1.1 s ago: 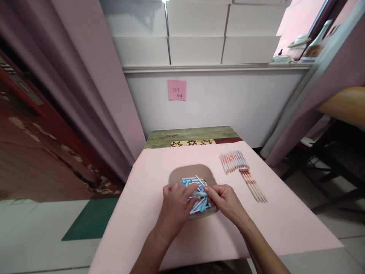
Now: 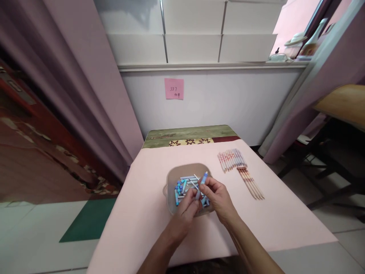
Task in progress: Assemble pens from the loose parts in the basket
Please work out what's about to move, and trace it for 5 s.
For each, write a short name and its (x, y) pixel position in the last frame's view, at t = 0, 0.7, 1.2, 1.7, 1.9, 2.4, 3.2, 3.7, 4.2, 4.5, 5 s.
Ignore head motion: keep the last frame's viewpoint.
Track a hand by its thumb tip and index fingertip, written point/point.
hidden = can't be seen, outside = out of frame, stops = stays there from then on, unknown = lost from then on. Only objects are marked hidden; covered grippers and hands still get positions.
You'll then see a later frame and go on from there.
blue pen barrel: (200, 190) (198, 191) (197, 193) (196, 193) (197, 189) (196, 193) (160, 182) (155, 186) (154, 187) (159, 183) (158, 183)
left hand: (200, 200)/(201, 202) (208, 200)/(196, 199) (207, 200)/(200, 194) (207, 201)/(201, 190) (208, 201)/(202, 193) (208, 202)/(201, 192) (167, 182)/(167, 180) (156, 179)/(165, 178) (152, 178)/(166, 181) (159, 177)/(167, 176) (157, 177)/(166, 176)
right hand: (200, 186)/(199, 186) (193, 189)/(200, 191) (199, 187)/(192, 187) (198, 188)/(192, 189) (194, 193)/(194, 190) (195, 191)/(191, 193) (217, 171)/(215, 170) (204, 176)/(201, 178) (194, 191)/(191, 192) (189, 205)/(185, 204) (180, 203)/(180, 205)

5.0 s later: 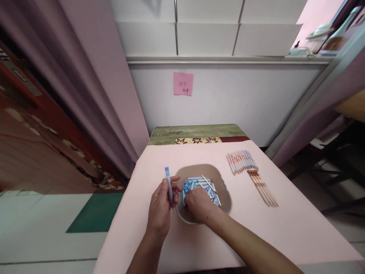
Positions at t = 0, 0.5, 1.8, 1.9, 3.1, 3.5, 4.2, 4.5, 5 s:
blue pen barrel: (169, 185) (169, 189) (210, 193) (210, 193) (182, 185) (173, 187) (172, 185) (173, 187) (190, 186)
left hand: (168, 179)/(178, 177) (170, 182)/(176, 179) (214, 200)/(211, 198) (214, 200)/(211, 198) (186, 184)/(187, 181) (176, 183)/(178, 181) (174, 181)/(177, 180) (177, 183)/(180, 183) (193, 185)/(194, 188)
right hand: (190, 205)/(189, 207) (201, 181)/(202, 180) (222, 173)/(217, 170) (221, 174)/(217, 171) (214, 175)/(211, 173) (204, 184)/(203, 182) (189, 189)/(188, 188) (192, 177)/(192, 179) (206, 162)/(204, 160)

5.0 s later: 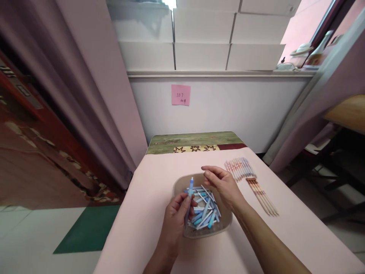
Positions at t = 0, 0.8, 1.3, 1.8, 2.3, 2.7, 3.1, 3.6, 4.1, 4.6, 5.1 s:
blue pen barrel: (189, 198) (199, 199) (200, 200) (202, 201) (200, 196) (205, 195) (257, 187) (253, 192) (254, 191) (256, 197) (256, 197)
beige plastic basket of pen parts: (202, 205) (202, 205) (202, 205) (202, 205) (202, 205) (202, 205) (202, 205) (202, 205) (202, 205) (202, 204) (197, 180)
dark blue pen cap: hidden (207, 177) (207, 177) (207, 180) (192, 173) (194, 170) (251, 173) (247, 180) stops
left hand: (193, 197)/(194, 199) (203, 200)/(204, 204) (205, 202)/(205, 205) (208, 202)/(207, 205) (203, 196)/(203, 192) (211, 197)/(209, 190) (185, 198)/(183, 193) (189, 197)/(187, 193) (185, 197)/(181, 192) (181, 210)/(179, 203) (179, 182)/(177, 178)
right hand: (205, 172)/(203, 170) (212, 176)/(207, 171) (211, 176)/(209, 175) (210, 179)/(207, 178) (208, 209)/(208, 208) (214, 208)/(214, 209) (265, 199)/(265, 200) (261, 201)/(261, 203) (261, 199)/(262, 201) (231, 205)/(227, 205) (219, 182)/(216, 184)

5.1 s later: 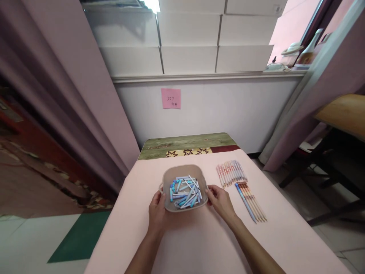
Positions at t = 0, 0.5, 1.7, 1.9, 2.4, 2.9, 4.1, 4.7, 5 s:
left hand: (166, 193)/(166, 188) (148, 192)/(150, 193) (156, 187)/(155, 187) (152, 188)/(151, 186) (143, 193)/(143, 190) (157, 195)/(152, 192) (174, 187)/(179, 181) (163, 184)/(164, 182) (152, 180)/(149, 178)
right hand: (207, 190)/(204, 192) (207, 170)/(208, 173) (210, 180)/(211, 179) (210, 180)/(211, 178) (210, 179)/(210, 180) (207, 179)/(206, 179) (193, 182)/(192, 180) (201, 181)/(202, 181) (206, 174)/(208, 170)

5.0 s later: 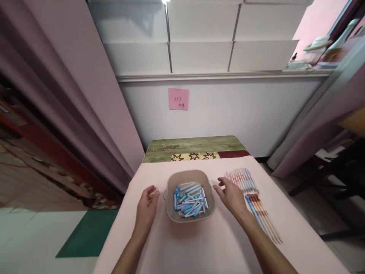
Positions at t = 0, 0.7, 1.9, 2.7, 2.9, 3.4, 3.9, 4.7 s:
beige plastic basket of pen parts: (190, 196) (189, 197) (190, 206) stops
left hand: (159, 191)/(155, 187) (174, 202)/(170, 191) (165, 206)/(162, 201) (166, 220)/(170, 215) (173, 213)/(163, 199) (165, 208)/(156, 198) (162, 206)/(156, 198) (166, 209)/(160, 200)
right hand: (216, 185)/(218, 180) (201, 197)/(199, 198) (203, 184)/(202, 185) (214, 197)/(211, 196) (209, 206)/(203, 199) (205, 203)/(201, 202) (204, 218)/(198, 206) (197, 198)/(196, 197)

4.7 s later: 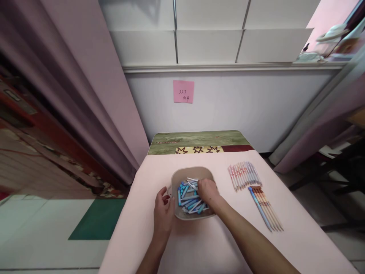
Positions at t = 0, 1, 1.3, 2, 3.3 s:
beige plastic basket of pen parts: (194, 193) (198, 199) (202, 214) (207, 215) (205, 213)
white pen refill: hidden (210, 183) (213, 196) (234, 205) (207, 176)
left hand: (173, 196)/(166, 188) (178, 208)/(173, 192) (181, 223)/(175, 205) (184, 207)/(187, 211) (191, 219)/(194, 207)
right hand: (201, 187)/(200, 187) (212, 188)/(210, 189) (216, 202)/(213, 201) (234, 205)/(232, 201) (211, 182)/(213, 184)

